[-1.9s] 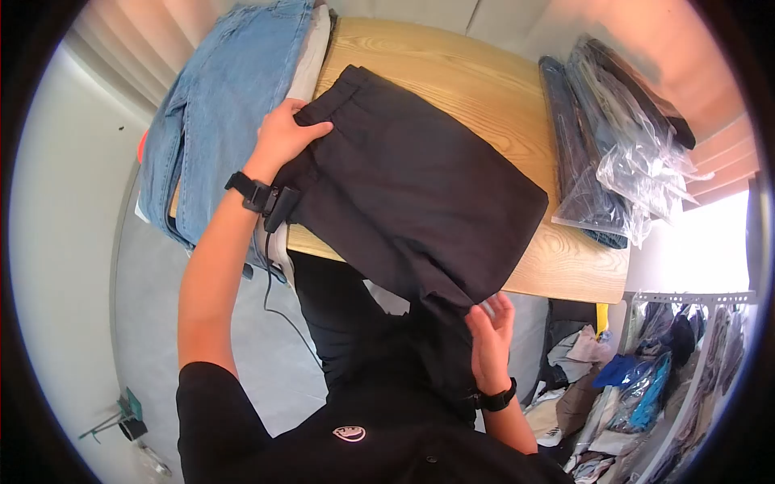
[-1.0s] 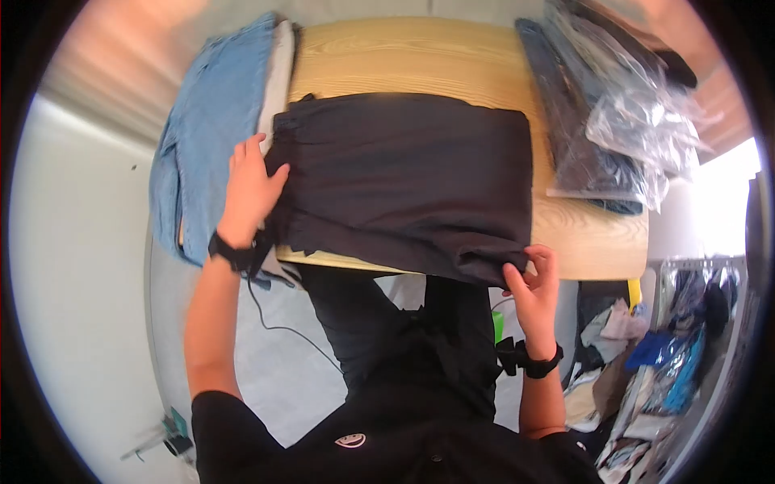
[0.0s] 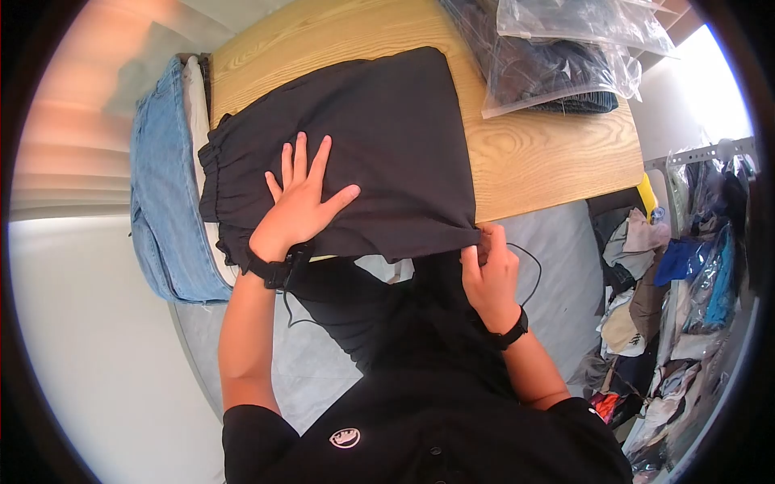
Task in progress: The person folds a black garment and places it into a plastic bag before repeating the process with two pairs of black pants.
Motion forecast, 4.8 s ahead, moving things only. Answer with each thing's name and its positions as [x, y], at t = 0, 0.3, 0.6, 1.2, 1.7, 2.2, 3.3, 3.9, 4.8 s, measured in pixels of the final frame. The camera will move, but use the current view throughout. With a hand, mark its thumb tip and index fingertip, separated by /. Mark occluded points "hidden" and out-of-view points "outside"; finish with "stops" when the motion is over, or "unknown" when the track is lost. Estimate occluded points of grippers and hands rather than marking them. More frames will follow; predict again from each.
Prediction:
black pants: [351, 160] [349, 162] [348, 163] [345, 164] [342, 168] [326, 185] [296, 173] [325, 159] [294, 158]
right hand: [464, 242]/[474, 235] [465, 243]/[468, 236] [472, 253]/[484, 256] [456, 260]/[463, 230] [456, 253]/[468, 245] [479, 254]/[468, 253] [447, 218]/[442, 180] [480, 189]/[483, 159] [399, 80]/[391, 44]

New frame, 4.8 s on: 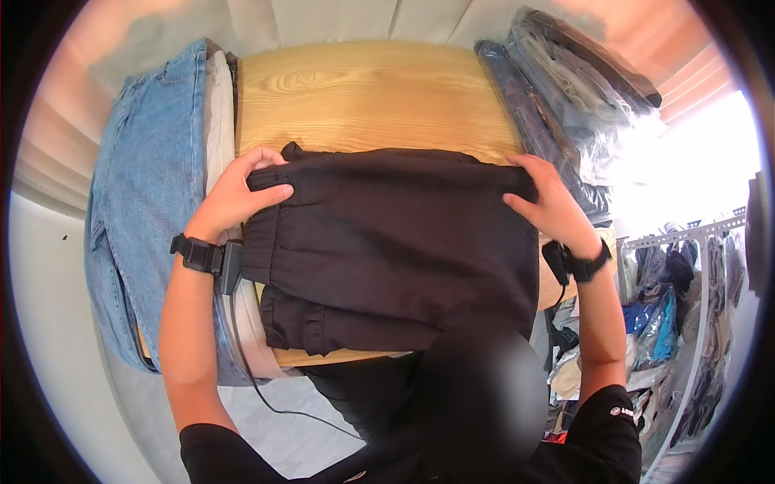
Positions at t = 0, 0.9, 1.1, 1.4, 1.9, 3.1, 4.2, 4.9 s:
black pants: [397, 248] [389, 258] [387, 261] [378, 261] [380, 260] [384, 237] [325, 227] [305, 216]
left hand: [290, 190]/[283, 170] [290, 189]/[288, 176] [293, 196]/[288, 171] [291, 198]/[288, 171] [287, 211]/[265, 204] [279, 196]/[276, 176] [266, 204]/[268, 208] [252, 202]/[247, 201]
right hand: [513, 199]/[514, 163] [484, 177]/[483, 172] [481, 174]/[481, 163] [406, 296]/[391, 236] [508, 311]/[536, 272] [544, 271]/[519, 263] [361, 109]/[366, 80] [297, 110]/[293, 90]

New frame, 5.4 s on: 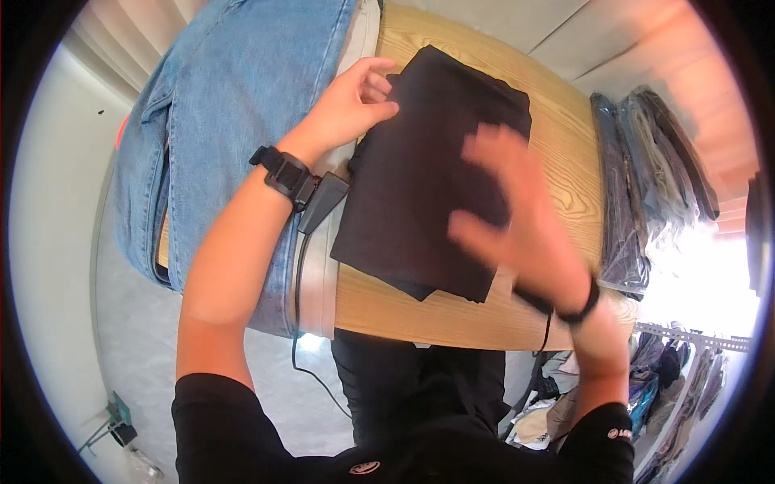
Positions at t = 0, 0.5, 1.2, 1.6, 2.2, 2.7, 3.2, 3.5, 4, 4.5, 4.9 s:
black pants: [431, 175] [479, 208] [495, 204] [487, 204] [470, 214] [497, 261] [515, 255] [513, 253] [514, 255] [529, 222] [525, 228]
left hand: [393, 103]/[394, 70] [423, 133]/[419, 92] [429, 133]/[422, 125] [408, 149]/[392, 140] [400, 177]/[378, 164] [399, 244]/[403, 238] [416, 237]/[438, 215] [450, 246]/[441, 227] [426, 248]/[444, 236] [445, 232]/[432, 223] [443, 242]/[434, 225]
right hand: [466, 218]/[471, 150] [573, 273]/[581, 255] [549, 295]/[555, 288] [554, 288]/[563, 275] [510, 314]/[551, 279] [587, 280]/[607, 251] [460, 318]/[466, 271] [527, 282]/[534, 245] [450, 353]/[455, 314] [486, 311]/[489, 284] [435, 311]/[455, 268]

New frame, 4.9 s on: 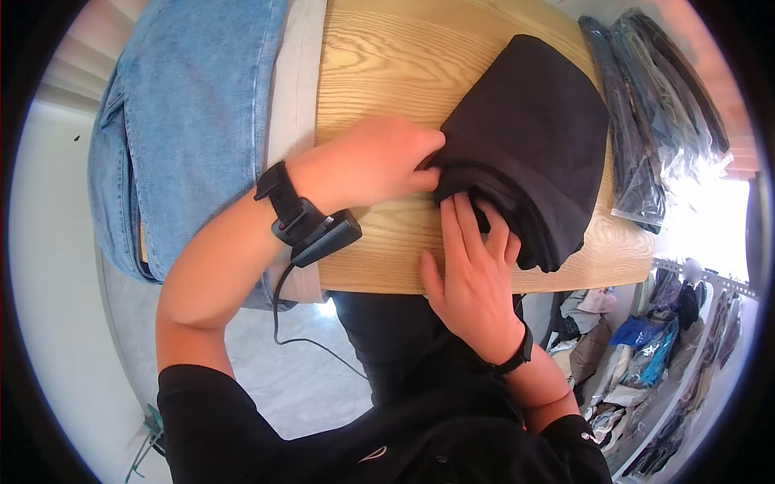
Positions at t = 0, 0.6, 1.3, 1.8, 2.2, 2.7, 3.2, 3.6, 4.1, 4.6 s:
black pants: [527, 151] [525, 143] [519, 135] [520, 141] [523, 139] [523, 139] [523, 139] [520, 140] [516, 129] [516, 129]
left hand: [432, 174]/[419, 156] [425, 181]/[413, 164] [435, 186]/[478, 165] [441, 218]/[474, 205] [450, 226]/[501, 203] [440, 221]/[502, 217] [455, 215]/[497, 180] [508, 167]/[535, 103] [395, 24]/[393, 21] [370, 13]/[366, 12]
right hand: [434, 256]/[450, 203] [447, 197]/[463, 196] [498, 251]/[487, 214] [520, 247]/[543, 188] [539, 216]/[538, 155] [505, 131]/[484, 76] [555, 215]/[574, 145] [542, 255]/[563, 190] [574, 273]/[607, 210] unknown

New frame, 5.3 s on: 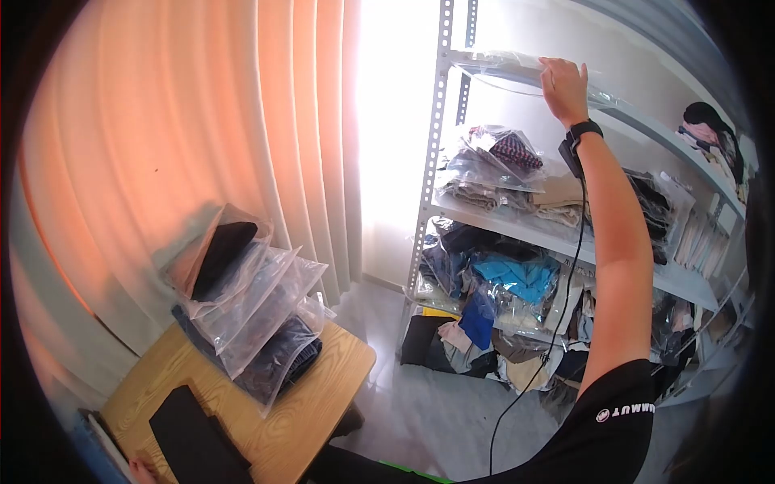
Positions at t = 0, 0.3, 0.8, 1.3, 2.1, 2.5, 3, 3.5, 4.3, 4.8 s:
black pants: [197, 442] [197, 442] [197, 442] [197, 442] [197, 442] [214, 456] outside outside outside [308, 478]
clear plastic bag: [535, 73] [531, 73] [530, 75] [538, 76] [389, 266] [289, 382] [150, 403] [189, 415] stops
left hand: [133, 447]/[135, 449] [134, 451]/[137, 454] [134, 454]/[138, 458] [134, 456]/[139, 460] [142, 451]/[149, 455] outside/[197, 472] outside outside outside outside
right hand: [545, 72]/[541, 58] [544, 70]/[538, 51] [536, 73]/[538, 59] [543, 70]/[541, 64] [510, 312]/[530, 312] [262, 460]/[245, 468] [196, 478]/[187, 482] outside/[263, 473] outside outside/[299, 480]

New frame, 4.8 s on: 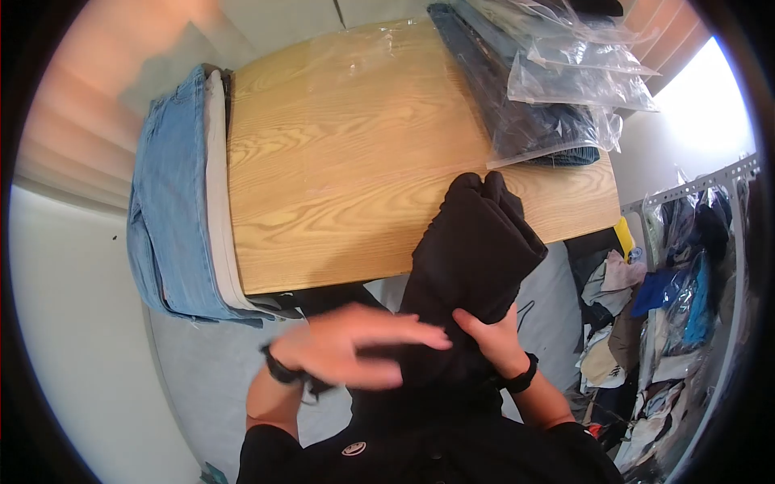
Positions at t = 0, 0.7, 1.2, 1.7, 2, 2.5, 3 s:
black pants: [466, 278] [436, 272] [446, 217] [384, 198] [393, 199] [366, 175] [319, 128]
clear plastic bag: [373, 109] [375, 109] [400, 114] [351, 130] [356, 131] [341, 131] [325, 131]
left hand: [394, 363]/[432, 322] [364, 182]/[367, 174] [405, 253]/[445, 217] [354, 259]/[342, 227] [334, 243]/[313, 215] [314, 245]/[306, 215] [315, 249]/[307, 221]
right hand: [452, 316]/[463, 277] [448, 327]/[459, 264] [448, 248]/[467, 171] [448, 214]/[475, 159] [469, 283]/[482, 252] [402, 224]/[389, 229] [349, 141]/[347, 140]

